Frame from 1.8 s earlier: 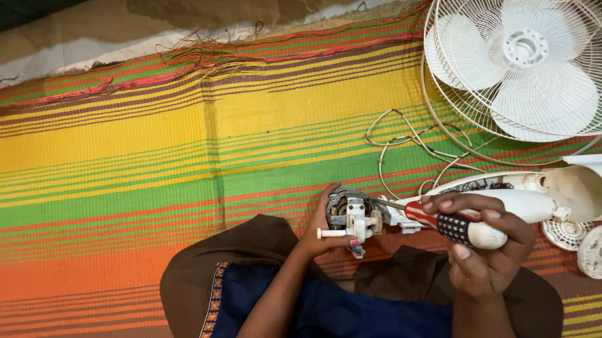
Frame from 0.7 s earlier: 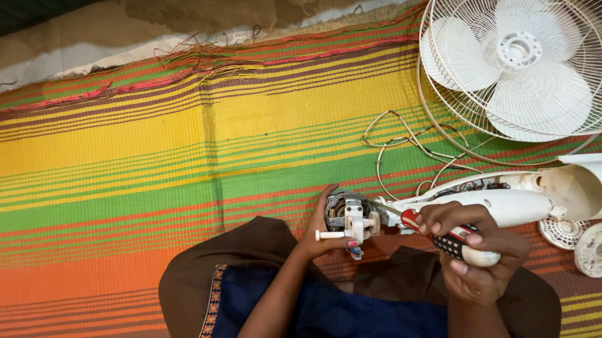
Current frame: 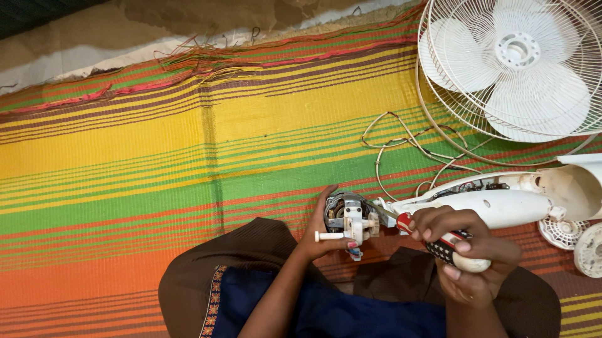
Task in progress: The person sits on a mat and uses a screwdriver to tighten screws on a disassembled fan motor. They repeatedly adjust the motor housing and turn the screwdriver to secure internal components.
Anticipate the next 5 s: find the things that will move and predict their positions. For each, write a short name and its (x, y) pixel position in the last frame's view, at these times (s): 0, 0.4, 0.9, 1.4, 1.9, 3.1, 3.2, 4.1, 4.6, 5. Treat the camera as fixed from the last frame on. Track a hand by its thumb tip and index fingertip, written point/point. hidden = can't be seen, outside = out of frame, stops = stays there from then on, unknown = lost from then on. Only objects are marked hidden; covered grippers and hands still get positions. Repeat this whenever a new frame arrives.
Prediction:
flag-pattern screwdriver: (435, 241) (434, 245) (431, 243) (416, 230) (388, 226) (397, 245) (390, 243) (403, 245) (394, 230) (398, 234)
left hand: (355, 245)/(336, 185) (355, 245)/(335, 185) (355, 245)/(336, 185) (353, 243)/(333, 184) (353, 233)/(335, 180) (347, 233)/(331, 180) (347, 234)/(331, 180) stops
right hand: (446, 268)/(464, 246) (446, 272)/(463, 250) (443, 270)/(458, 248) (427, 252)/(434, 233) (422, 232)/(406, 207) (441, 261)/(402, 225) (404, 252)/(408, 216) (398, 263)/(423, 227) (440, 243)/(404, 209) (450, 257)/(414, 211)

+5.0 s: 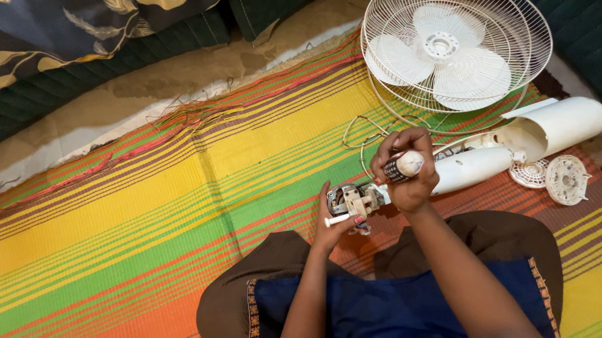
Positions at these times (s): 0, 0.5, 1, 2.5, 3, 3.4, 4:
flag-pattern screwdriver: (392, 170) (379, 162) (389, 169) (404, 163) (396, 153) (391, 146) (383, 172)
right hand: (432, 164)/(397, 152) (412, 140)/(384, 146) (377, 175)/(398, 153) (431, 169)/(424, 148) (387, 154)/(411, 146) (413, 147)/(412, 128) (380, 172)/(391, 157)

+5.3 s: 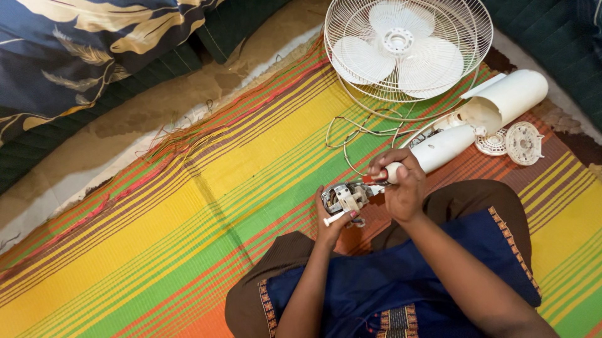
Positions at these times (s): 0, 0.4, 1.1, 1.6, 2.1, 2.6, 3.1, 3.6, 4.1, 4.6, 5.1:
flag-pattern screwdriver: (381, 175) (373, 174) (382, 176) (378, 166) (374, 175) (379, 180) (375, 166) (387, 167) (372, 155) (389, 154) (379, 154)
right hand: (399, 166)/(387, 162) (363, 176)/(379, 161) (372, 174)/(387, 163) (399, 161)/(387, 145) (385, 163)/(375, 166) (410, 163)/(378, 167) (382, 163)/(365, 155) (410, 162)/(388, 144) (391, 152)/(373, 138) (386, 160)/(389, 137) (405, 143)/(381, 137)

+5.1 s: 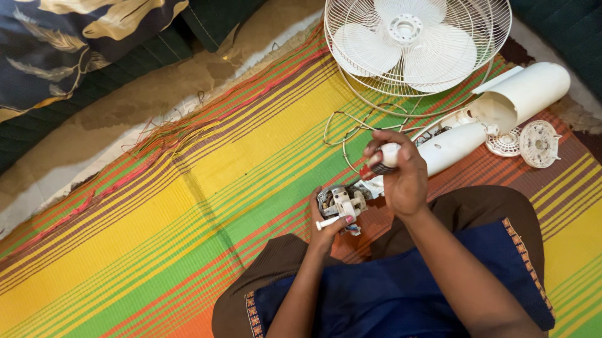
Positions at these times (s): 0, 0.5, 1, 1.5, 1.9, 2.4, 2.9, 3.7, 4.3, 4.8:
flag-pattern screwdriver: (374, 164) (372, 181) (373, 164) (373, 165) (373, 165) (395, 185) (449, 211) (392, 243) stops
fan motor assembly on white stand: (340, 202) (339, 203) (340, 204) (340, 204) (340, 204) (341, 204) (342, 207) (344, 209) stops
left hand: (349, 217)/(320, 187) (349, 218)/(319, 188) (350, 217)/(321, 188) (348, 218)/(320, 189) (350, 219)/(321, 189) (351, 220)/(321, 189) (353, 224)/(321, 189) (355, 226)/(323, 191) stops
right hand: (405, 153)/(378, 142) (372, 188)/(374, 170) (407, 146)/(376, 143) (361, 173)/(374, 153) (398, 156)/(372, 143) (402, 181)/(401, 168) (444, 226)/(445, 211) (361, 200)/(351, 190) (356, 196)/(354, 191) (367, 191)/(363, 193)

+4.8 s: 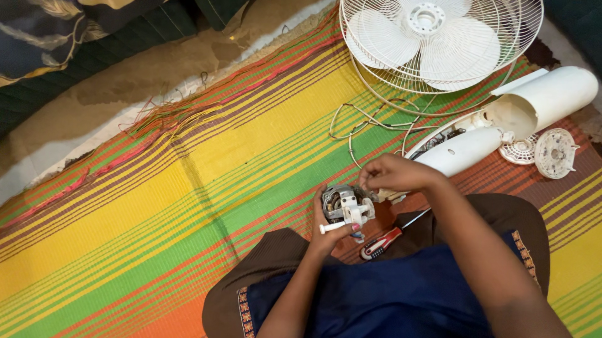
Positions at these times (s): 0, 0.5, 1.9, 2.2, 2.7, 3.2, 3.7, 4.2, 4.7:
fan motor assembly on white stand: (345, 207) (349, 209) (349, 207) (349, 208) (350, 209) (351, 212) (350, 213) (351, 217) (351, 218)
small dark screw: (361, 186) (373, 165) (349, 151) stops
left hand: (356, 225)/(325, 185) (362, 232)/(329, 188) (362, 229)/(328, 186) (364, 231)/(328, 189) (364, 231)/(328, 192) (365, 235)/(330, 193) (362, 235)/(328, 195) (365, 233)/(325, 201) (367, 233)/(329, 203)
right hand: (369, 187)/(365, 189) (374, 167)/(374, 162) (379, 210)/(363, 183) (380, 211)/(362, 186) (380, 212)/(361, 186) (387, 204)/(359, 178) (381, 202)/(365, 184) (378, 203)/(364, 191) (371, 202)/(355, 191)

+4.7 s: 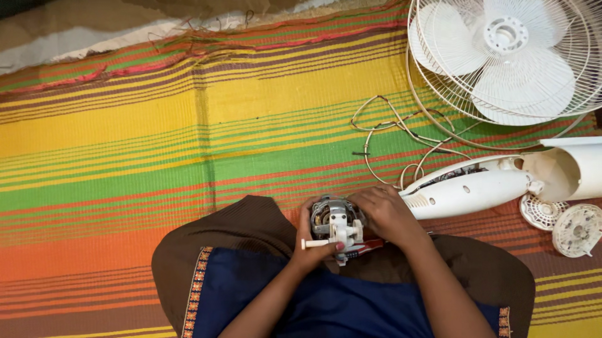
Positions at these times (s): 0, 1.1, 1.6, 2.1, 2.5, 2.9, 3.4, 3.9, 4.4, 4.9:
left hand: (343, 243)/(320, 197) (343, 240)/(319, 194) (342, 239)/(317, 195) (343, 241)/(317, 197) (345, 243)/(319, 200) (343, 246)/(320, 201) (345, 238)/(318, 196) (349, 238)/(322, 195) (335, 257)/(326, 195) (317, 210)/(323, 191)
right hand: (361, 213)/(351, 197) (363, 204)/(349, 194) (362, 204)/(347, 194) (371, 214)/(362, 183) (373, 166)/(368, 151) (361, 160)/(351, 153) (381, 231)/(373, 224) (368, 226)/(357, 217) (357, 233)/(350, 222) (357, 238)/(351, 224)

